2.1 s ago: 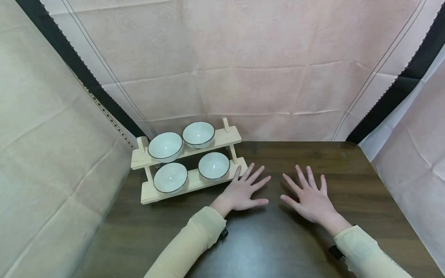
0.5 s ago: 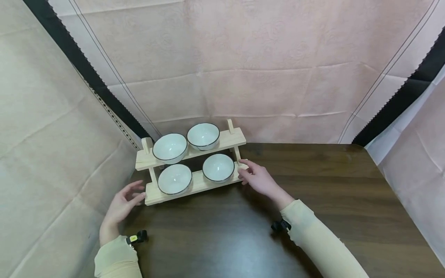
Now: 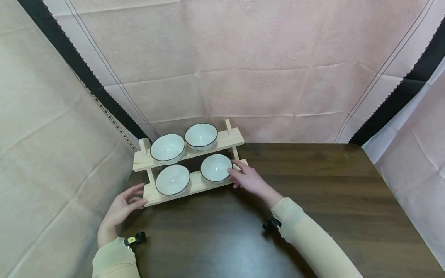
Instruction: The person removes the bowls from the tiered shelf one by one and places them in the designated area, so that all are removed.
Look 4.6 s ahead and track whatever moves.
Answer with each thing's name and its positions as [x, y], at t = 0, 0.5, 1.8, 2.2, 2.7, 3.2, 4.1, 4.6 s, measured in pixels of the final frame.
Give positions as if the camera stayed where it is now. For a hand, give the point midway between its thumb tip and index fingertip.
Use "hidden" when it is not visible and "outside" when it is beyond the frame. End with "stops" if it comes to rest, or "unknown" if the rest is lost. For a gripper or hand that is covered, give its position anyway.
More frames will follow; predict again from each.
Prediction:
white bowl with dark rim: [216, 168] [217, 169] [223, 174] [235, 186] [240, 196] stops
right hand: [227, 165] [226, 165] [234, 170] [247, 181] [251, 189] stops

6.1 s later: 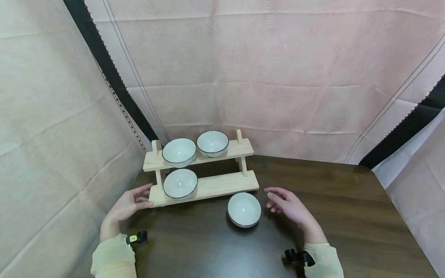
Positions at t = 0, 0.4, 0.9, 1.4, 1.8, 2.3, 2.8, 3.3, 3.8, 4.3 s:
right hand: [265, 193] [264, 193] [258, 193] [229, 191] [211, 197] [202, 182] [199, 180] [193, 178] stops

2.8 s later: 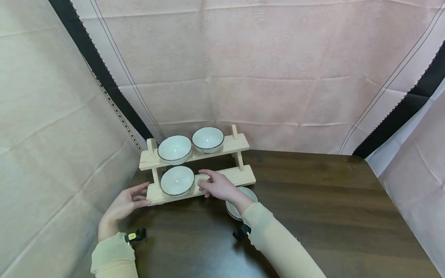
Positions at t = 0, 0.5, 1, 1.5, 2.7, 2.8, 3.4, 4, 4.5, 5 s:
white bowl with dark rim: [177, 181] [177, 181] [178, 181] [178, 181] [180, 182] [180, 182] [183, 182] [185, 182] [191, 179] [206, 175]
right hand: [196, 177] [190, 175] [189, 177] [189, 178] [192, 179] [192, 180] [194, 181] [195, 182] [202, 177] [217, 174]

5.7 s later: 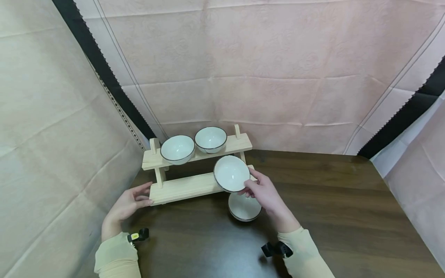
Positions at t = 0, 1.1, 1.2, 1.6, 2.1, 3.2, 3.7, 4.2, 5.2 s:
white bowl with dark rim: [232, 174] [275, 178] [278, 181] [286, 190] [284, 200] [281, 209] stops
right hand: [243, 175] [287, 178] [290, 180] [296, 186] [294, 194] [289, 201] [289, 200] [289, 200] [291, 194]

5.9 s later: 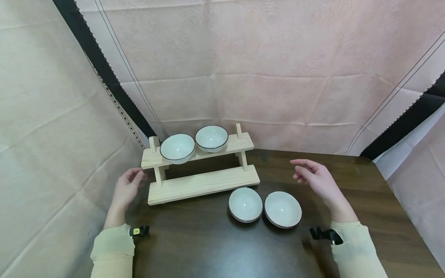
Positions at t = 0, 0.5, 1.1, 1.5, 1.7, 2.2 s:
left hand: [141, 170] [142, 154] stops
right hand: [292, 165] [264, 155] [238, 144] [228, 139] [225, 137] [221, 136]

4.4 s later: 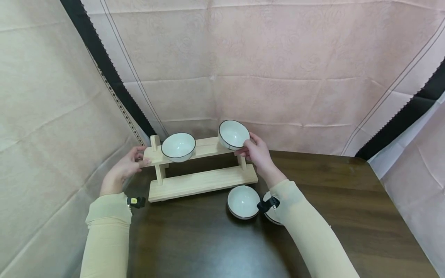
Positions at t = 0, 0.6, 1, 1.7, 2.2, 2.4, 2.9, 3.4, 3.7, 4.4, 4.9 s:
white bowl with dark rim: [234, 135] [259, 148] [273, 163] [300, 177] [318, 191] [320, 197] [320, 207] [318, 212] stops
right hand: [242, 138] [269, 148] [285, 164] [310, 178] [330, 191] [332, 195] [331, 203] [327, 206] stops

